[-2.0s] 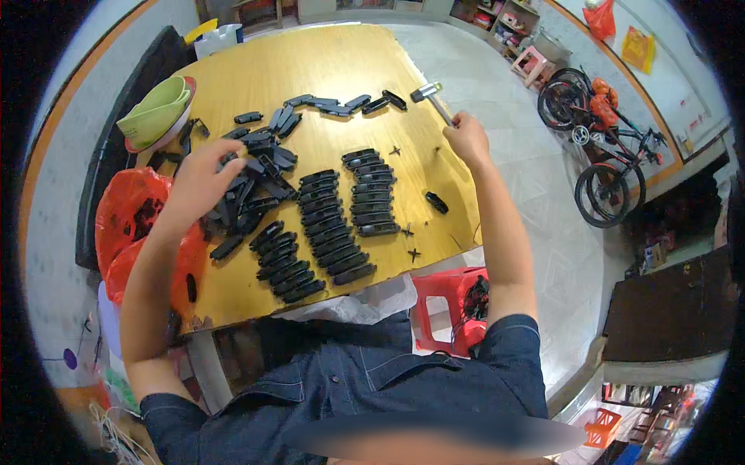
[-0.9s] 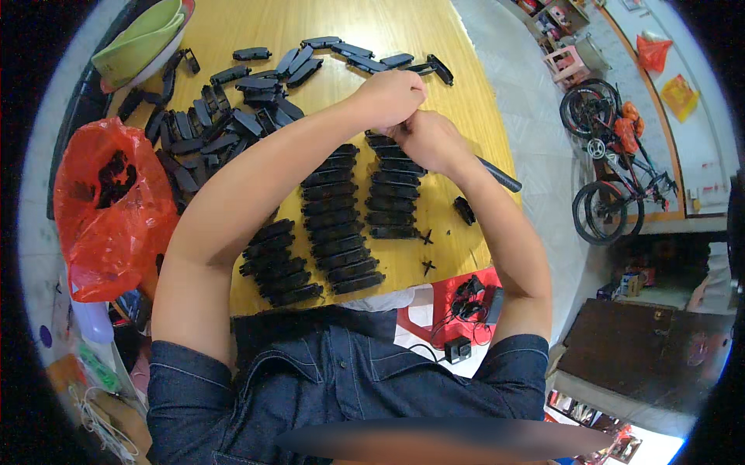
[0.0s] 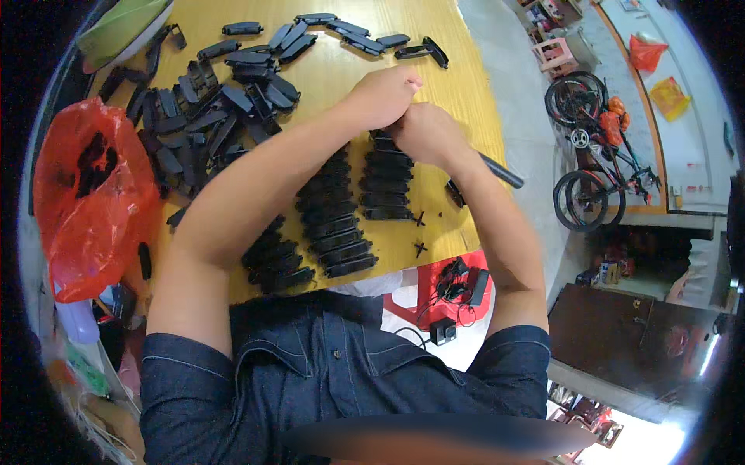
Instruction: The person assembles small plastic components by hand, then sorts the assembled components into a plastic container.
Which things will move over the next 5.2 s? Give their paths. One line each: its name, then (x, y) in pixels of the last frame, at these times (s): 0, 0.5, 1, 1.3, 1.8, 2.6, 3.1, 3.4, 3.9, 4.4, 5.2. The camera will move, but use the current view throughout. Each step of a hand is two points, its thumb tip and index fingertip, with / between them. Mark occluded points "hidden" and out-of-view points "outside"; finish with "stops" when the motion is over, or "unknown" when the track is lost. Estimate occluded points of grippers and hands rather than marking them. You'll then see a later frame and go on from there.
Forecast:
small hammer with black grip: (491, 165) (495, 177) (498, 189) (496, 195) (487, 211) (486, 220) (489, 218) (486, 239) (494, 246) (493, 264) (461, 184)
left hand: (415, 88)/(411, 89) (419, 95)/(419, 87) (419, 99)/(420, 78) (426, 98)/(427, 74) (421, 109)/(418, 82) (416, 110)/(413, 84) (413, 108)/(411, 81) (416, 135)/(415, 106) (416, 143)/(412, 116) (423, 161)/(421, 133) (352, 66)/(351, 45)
right hand: (399, 121)/(405, 126) (399, 133)/(406, 132) (403, 144)/(407, 143) (400, 145)/(407, 145) (400, 157)/(400, 153) (393, 162)/(393, 158) (394, 163)/(400, 165) (389, 179)/(399, 180) (385, 196)/(400, 196) (392, 210)/(405, 212) (332, 125)/(344, 128)

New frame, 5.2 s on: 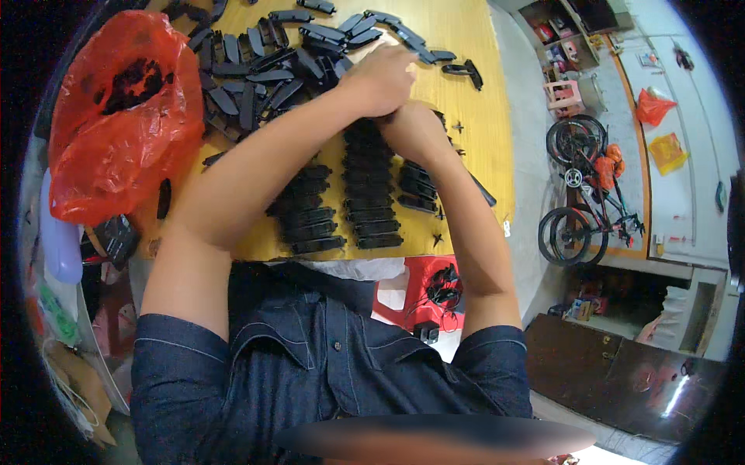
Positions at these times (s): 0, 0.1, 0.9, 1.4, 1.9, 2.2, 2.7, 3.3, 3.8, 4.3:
small hammer with black grip: (481, 189) (481, 187) (483, 187) (481, 197) (474, 223) (474, 218) (480, 205) (476, 234) (485, 232) (474, 238)
left hand: (410, 69)/(411, 51) (412, 69)/(416, 50) (407, 76)/(405, 48) (402, 82)/(399, 55) (409, 94)/(408, 66) (408, 94)/(404, 66) (405, 102)/(397, 74) (402, 123)/(394, 95) (407, 122)/(400, 88) (402, 126)/(396, 93)
right hand: (380, 115)/(386, 121) (385, 117)/(389, 122) (377, 125)/(383, 129) (376, 134)/(384, 134) (374, 140)/(377, 142) (369, 144)/(378, 148) (377, 156)/(387, 159) (368, 176)/(382, 177) (380, 175)/(386, 177) (367, 177)/(383, 179)

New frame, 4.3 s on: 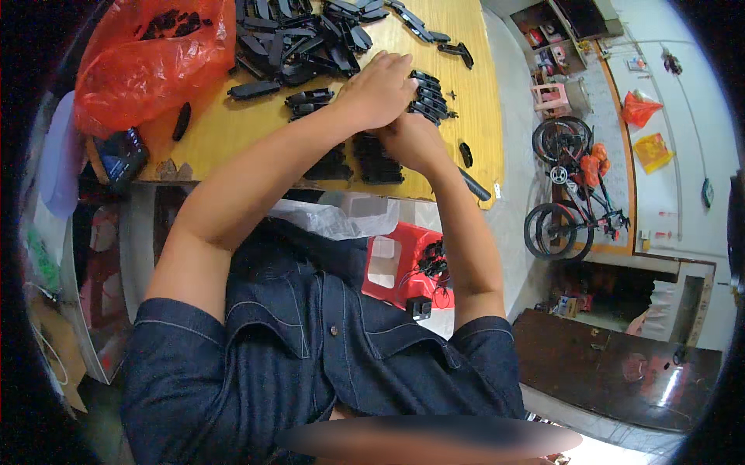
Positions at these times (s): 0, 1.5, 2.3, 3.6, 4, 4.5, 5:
small hammer with black grip: (471, 184) (469, 223) (474, 238) (431, 153) (444, 148) (444, 155) (319, 63)
left hand: (408, 81)/(403, 55) (418, 130)/(417, 101) (424, 139)/(423, 108) (345, 49)/(351, 34) (351, 59)/(356, 45) (352, 52)/(354, 28) (342, 52)/(342, 44)
right hand: (374, 123)/(387, 130) (367, 183)/(386, 173) (385, 182)/(390, 182) (323, 103)/(330, 108) (324, 107)/(337, 111) (327, 107)/(335, 109) (308, 107)/(314, 98)

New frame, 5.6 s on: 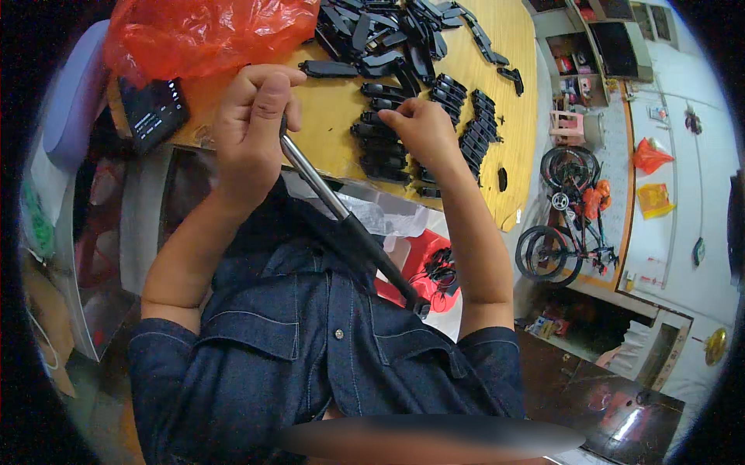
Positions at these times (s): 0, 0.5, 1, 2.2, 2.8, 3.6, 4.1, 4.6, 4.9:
small hammer with black grip: (343, 219) (336, 220) (334, 221) (488, 168) (469, 173) (465, 192) (481, 198) (481, 199) (469, 223)
left hand: (273, 79)/(296, 80) (276, 93)/(295, 92) (279, 93)/(299, 91) (459, 77)/(448, 71) (428, 77)/(425, 71) (414, 86)/(419, 77) (427, 96)/(428, 89) (429, 94)/(431, 84) (426, 118)/(432, 105)
right hand: (381, 114)/(396, 122) (375, 113)/(391, 120) (375, 110)/(388, 119) (388, 106)/(401, 104) (385, 122)/(390, 130) (375, 139)/(385, 146) (385, 140)/(396, 147) (383, 145)/(397, 150) (380, 165)/(393, 170)

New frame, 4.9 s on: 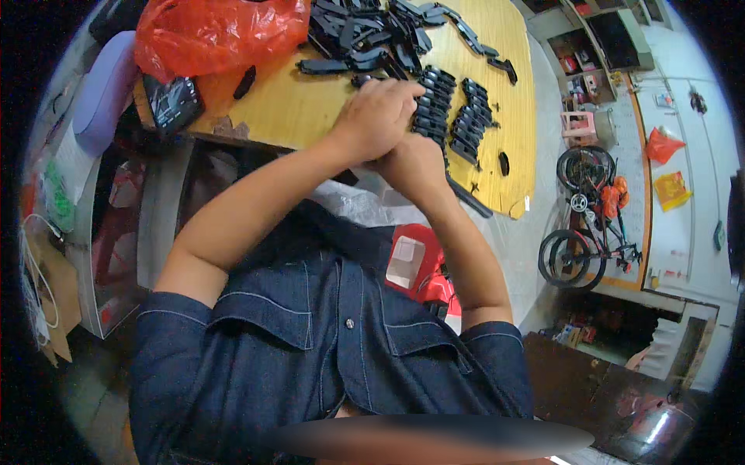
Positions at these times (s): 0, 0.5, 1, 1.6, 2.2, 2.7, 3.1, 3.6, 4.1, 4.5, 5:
small hammer with black grip: (463, 194) (470, 204) (474, 143) (525, 166) (520, 186) stops
short row of black plastic components: (363, 83) (363, 83) (363, 83) (363, 83) (363, 83) (363, 83) (380, 127) (375, 135) (378, 164) hidden hidden
long row of black plastic components: (432, 113) (432, 113) (432, 113) (432, 113) (432, 113) (432, 113) (432, 113) (432, 113) (432, 113) (411, 129) (398, 171)
left hand: (411, 101)/(417, 90) (415, 113)/(422, 103) (401, 56)/(417, 47) (356, 38)/(371, 26) (290, 182)/(305, 167) (286, 203)/(291, 199) (384, 154)/(387, 94) (373, 170)/(389, 94) (385, 192)/(398, 142) (435, 129)/(443, 85) (393, 183)/(404, 144)
right hand: (377, 151)/(390, 156) (385, 162)/(394, 167) (457, 145)/(468, 142) (524, 168)/(528, 162) (394, 232)/(396, 220) (405, 259)/(403, 256) (382, 253)/(384, 239) (363, 259)/(358, 255) (362, 259)/(358, 254) (366, 260)/(365, 252) (368, 259)/(366, 253)

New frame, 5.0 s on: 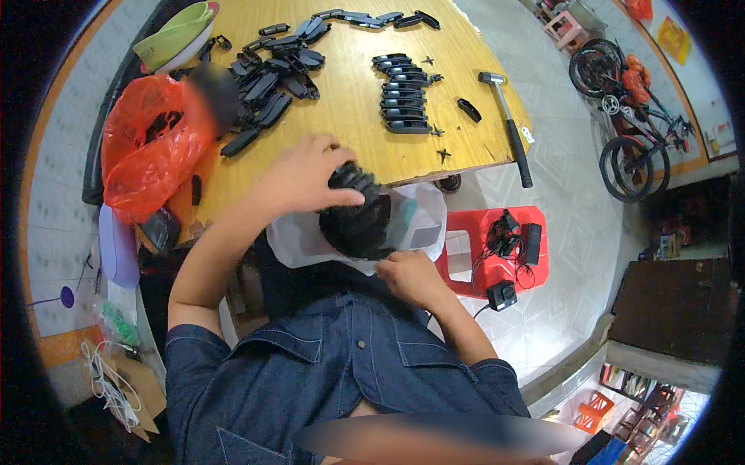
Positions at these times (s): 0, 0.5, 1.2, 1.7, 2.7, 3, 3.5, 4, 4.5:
medium row of black plastic components: (404, 94) (407, 94) (374, 152) hidden hidden hidden hidden hidden hidden
white woven sack of black parts: (359, 230) (359, 226) (357, 225) (344, 243) (385, 243) stops
large white woven sack: hidden hidden hidden hidden (492, 452) (492, 452) (428, 456) (435, 440) (460, 446)
left hand: (352, 200)/(347, 158) (412, 123)/(403, 81) (382, 187)/(383, 142) (352, 276)/(351, 249) (319, 269)/(325, 258) (347, 257)/(358, 252) (346, 272)/(354, 273) (449, 386)/(468, 376) outside
right hand: (386, 277)/(383, 272) (385, 280)/(381, 276) (381, 275)/(380, 268) (388, 290)/(381, 277) (428, 305)/(432, 301) (467, 320)/(472, 319) (426, 431)/(428, 435) (400, 365)/(413, 355) (448, 354)/(441, 344)

